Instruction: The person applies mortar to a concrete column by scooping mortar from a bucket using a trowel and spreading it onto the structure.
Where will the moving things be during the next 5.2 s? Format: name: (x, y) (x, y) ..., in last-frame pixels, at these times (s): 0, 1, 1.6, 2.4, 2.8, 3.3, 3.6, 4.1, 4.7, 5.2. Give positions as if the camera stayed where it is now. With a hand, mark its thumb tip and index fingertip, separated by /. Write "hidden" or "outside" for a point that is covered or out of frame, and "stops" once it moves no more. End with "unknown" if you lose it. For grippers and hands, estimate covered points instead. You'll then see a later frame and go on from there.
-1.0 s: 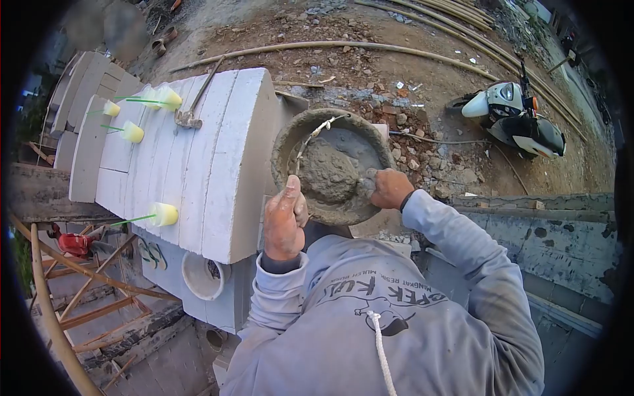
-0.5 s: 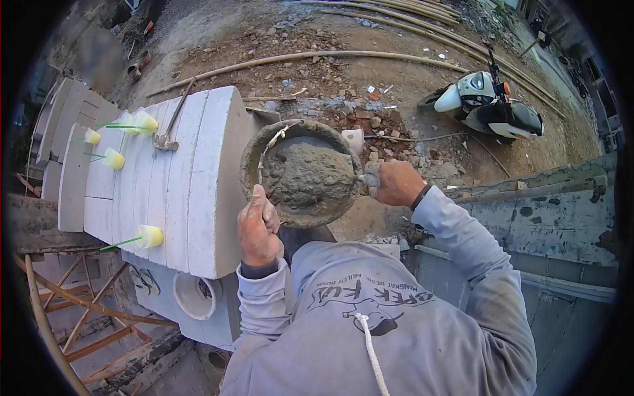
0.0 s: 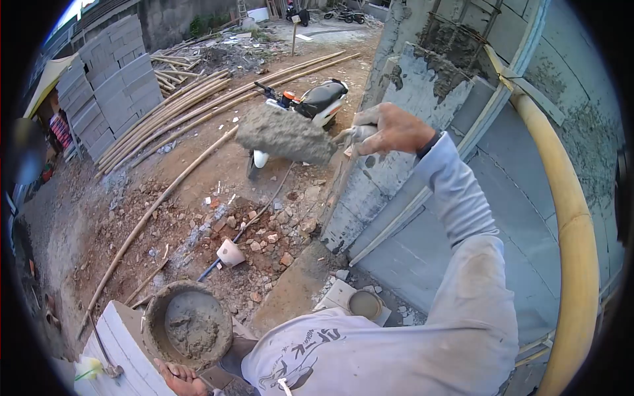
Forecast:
mortar-coated round bucket: (188, 326) (169, 336) (166, 340) (171, 335) (191, 323) (197, 327) (195, 321) (190, 320) (171, 333) (167, 348)
metal masonry trowel: (305, 138) (196, 279) (209, 334) (204, 318) (261, 198) (456, 36) (396, 62) (196, 277) (206, 315) (202, 338)
left hand: (156, 364)/(173, 373) (157, 364)/(179, 373) (167, 366)/(187, 376) (159, 364)/(180, 376) (169, 365)/(179, 369) (183, 364)/(174, 362) (156, 354)/(175, 366) (160, 356)/(177, 365) (181, 352)/(200, 365) (166, 376)/(186, 384)
right hand: (364, 149)/(362, 139) (229, 261)/(218, 253) (222, 326)/(222, 318) (233, 299)/(233, 289) (320, 196)/(313, 182) (472, 46)/(475, 57) (415, 70)/(418, 77) (216, 270)/(215, 266) (219, 317)/(216, 310) (217, 327)/(214, 322)

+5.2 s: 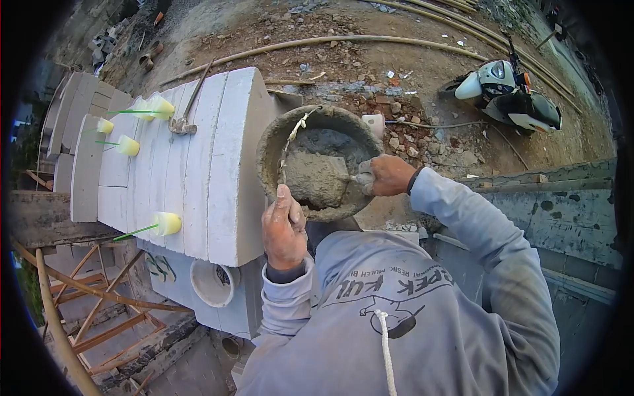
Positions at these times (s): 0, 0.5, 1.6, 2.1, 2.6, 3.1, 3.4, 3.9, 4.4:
mortar-coated round bucket: (320, 162) (344, 164) (374, 169) (372, 168) stops
metal masonry trowel: (339, 179) (344, 174) (367, 175) (364, 178) (363, 175) stops
left hand: (277, 187)/(291, 216) (281, 183)/(294, 209) (301, 159)/(306, 193) (300, 159)/(305, 192) (301, 159)/(305, 192) (296, 160)/(302, 192) (296, 159)/(301, 193) (296, 160)/(303, 190) (296, 155)/(303, 186)
right hand: (370, 186)/(367, 177) (375, 195)/(375, 188) (386, 201)/(383, 193) (384, 201)/(383, 195) (383, 201)/(382, 194) (385, 198)/(384, 190) (379, 200)/(379, 192) stops

